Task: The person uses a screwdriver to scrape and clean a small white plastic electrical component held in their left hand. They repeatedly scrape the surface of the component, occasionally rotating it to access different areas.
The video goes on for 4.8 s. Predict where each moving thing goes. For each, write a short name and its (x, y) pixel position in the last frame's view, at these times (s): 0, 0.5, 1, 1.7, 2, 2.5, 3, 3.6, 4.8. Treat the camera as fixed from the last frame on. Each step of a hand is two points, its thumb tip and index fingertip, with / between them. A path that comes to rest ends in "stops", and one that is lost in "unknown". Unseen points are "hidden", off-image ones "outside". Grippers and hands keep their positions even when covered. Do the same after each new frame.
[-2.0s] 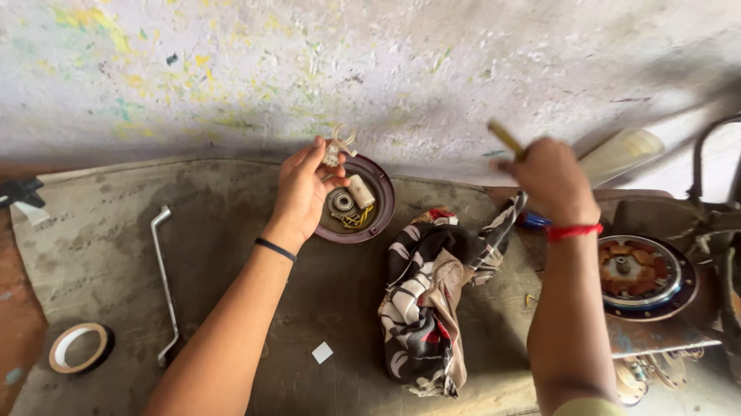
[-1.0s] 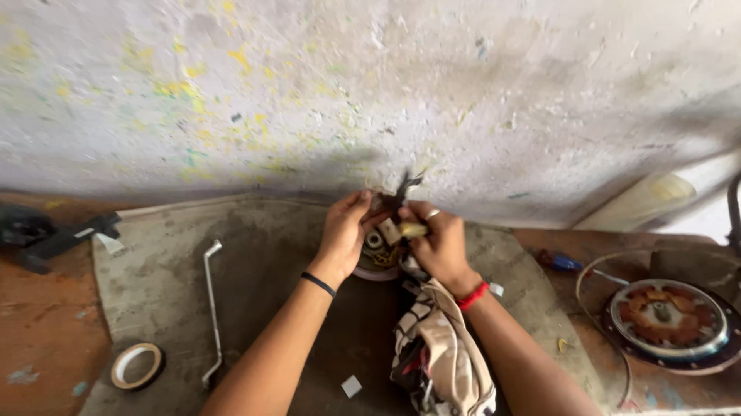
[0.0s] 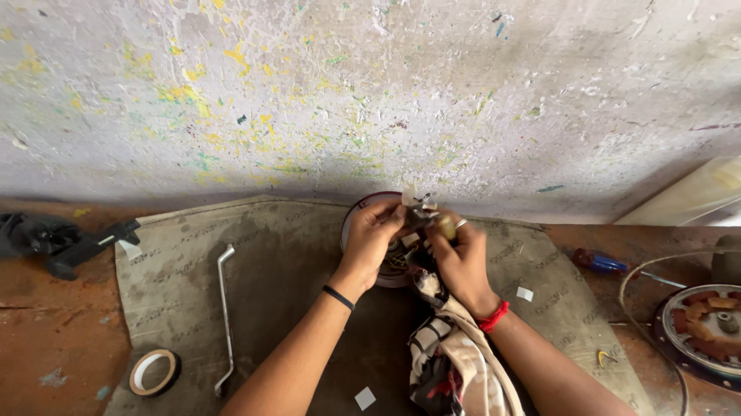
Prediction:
small white plastic electrical component: (415, 205) (420, 211) (423, 216) (435, 213) (433, 230) (404, 216) (400, 228) (388, 244) (388, 243)
yellow-handled screwdriver: (445, 228) (446, 234) (463, 214) (475, 225) (463, 235) (536, 204) (494, 233) (454, 265) (435, 277)
patterned black and beige cloth: (456, 347) (451, 352) (456, 344) (459, 353) (458, 352) (459, 349) (456, 363) stops
left hand: (404, 208)/(415, 206) (407, 222)/(410, 216) (418, 231)/(420, 213) (424, 233)/(429, 204) (428, 235)/(434, 212) (386, 210)/(406, 187) (385, 205)/(410, 202) (386, 209)/(395, 224) (382, 209)/(393, 222)
right hand: (427, 226)/(421, 214) (421, 234)/(416, 224) (433, 219)/(425, 222) (428, 235)/(432, 227) (437, 240)/(441, 239) (495, 213)/(519, 202) (501, 225)/(462, 223) (414, 253)/(427, 248) (405, 261)/(403, 250)

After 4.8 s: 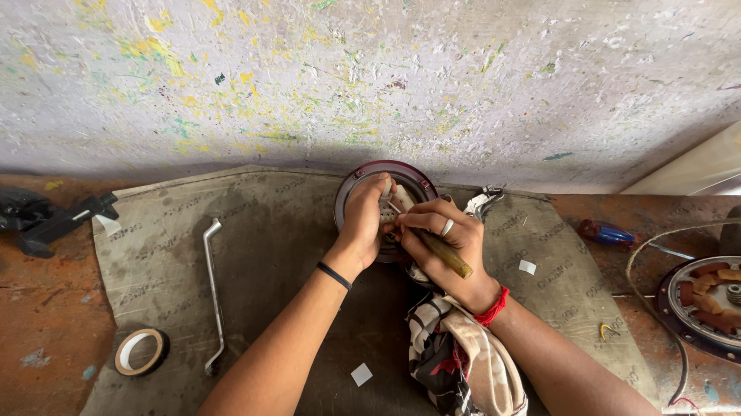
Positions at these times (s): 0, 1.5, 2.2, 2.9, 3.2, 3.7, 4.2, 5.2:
yellow-handled screwdriver: (437, 246) (447, 249) (443, 250) (443, 248) (446, 249) (449, 249) (453, 253) (441, 252)
left hand: (381, 177)/(392, 191) (393, 183)/(396, 197) (390, 182)/(393, 197) (389, 182)/(392, 198) (390, 181)/(395, 196) (393, 182)/(398, 196) (395, 179)/(407, 206) (386, 179)/(397, 197)

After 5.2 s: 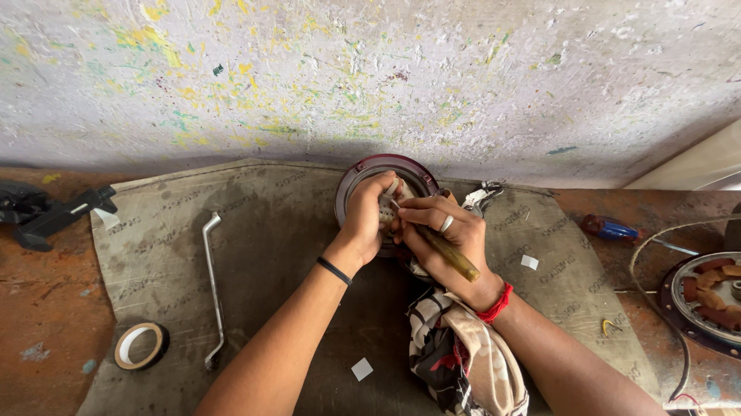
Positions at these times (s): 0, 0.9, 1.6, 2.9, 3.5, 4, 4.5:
small white plastic electrical component: (387, 210) (387, 211) (387, 211) (396, 203) stops
yellow-handled screwdriver: (443, 247) (445, 249) (442, 254) (448, 238) (453, 236) stops
right hand: (404, 225)/(404, 214) (407, 225)/(409, 215) (402, 229)/(400, 222) (410, 213)/(414, 204) stops

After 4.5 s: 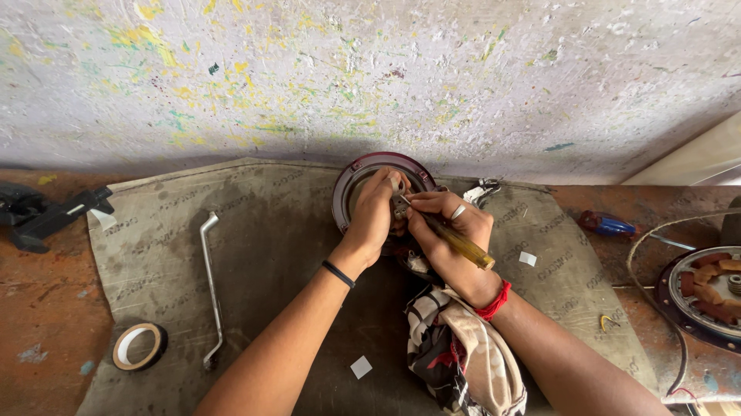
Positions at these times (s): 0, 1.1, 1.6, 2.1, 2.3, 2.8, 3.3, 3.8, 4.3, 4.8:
small white plastic electrical component: (398, 199) (400, 200) (401, 202) (403, 202) (399, 200) (369, 186) (392, 187) hidden hidden hidden
yellow-handled screwdriver: (454, 237) (456, 242) (452, 241) (457, 240) (458, 239) (464, 179) (454, 183) (428, 206) (426, 214) (431, 212)
patterned black and beige cloth: (459, 327) (459, 327) (459, 327) (459, 327) (459, 327) (461, 315) stops
left hand: (394, 173)/(406, 189) (397, 177)/(408, 189) (397, 180)/(409, 191) (398, 179)/(411, 190) (393, 177)/(407, 188) (362, 151)/(371, 160) (384, 159)/(398, 176) (399, 170)/(417, 187) (403, 174)/(427, 174) (401, 172)/(432, 178)
right hand: (411, 210)/(415, 204) (411, 213)/(415, 208) (410, 214)/(412, 207) (412, 212)/(415, 204) (415, 212)/(416, 208) (451, 181)/(455, 183) (437, 188)/(440, 185) (410, 208)/(417, 197) (420, 219)/(417, 205) (413, 213)/(416, 194)

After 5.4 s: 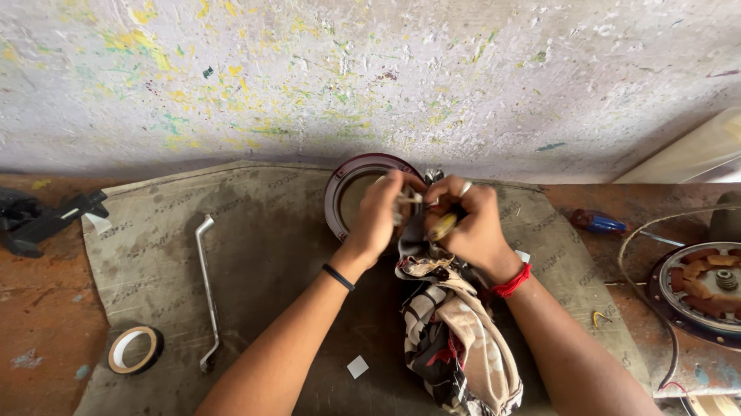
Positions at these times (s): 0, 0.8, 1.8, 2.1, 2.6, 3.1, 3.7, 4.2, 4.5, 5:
small white plastic electrical component: (405, 201) (380, 204) (395, 197) (399, 196) (392, 184) (398, 184) (403, 193) (401, 200) stops
yellow-handled screwdriver: (442, 225) (490, 226) (445, 238) (451, 237) (464, 233) (474, 235) (458, 234) (467, 229) (465, 223) (468, 217)
left hand: (393, 171)/(421, 188) (386, 165)/(401, 179) (386, 175)/(393, 183) (387, 175)/(397, 182) (411, 190)/(406, 172) (412, 185)/(403, 167) (402, 207)/(426, 175) (406, 217)/(430, 184) (410, 206)/(428, 184) (415, 205)/(433, 187)
right hand: (432, 215)/(431, 200) (475, 192)/(433, 202) (410, 214)/(413, 206) (417, 209)/(420, 201) (428, 201)/(433, 194) (434, 201)/(439, 192) (414, 215)/(415, 205) (418, 214)/(419, 206) (415, 211)/(418, 204) (420, 208)/(422, 201)

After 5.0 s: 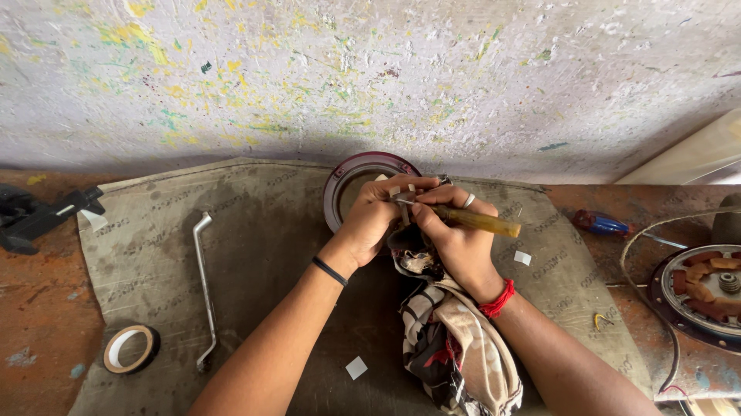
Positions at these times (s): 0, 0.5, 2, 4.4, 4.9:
small white plastic electrical component: (403, 200) (404, 200) (405, 202) (397, 183) (399, 182)

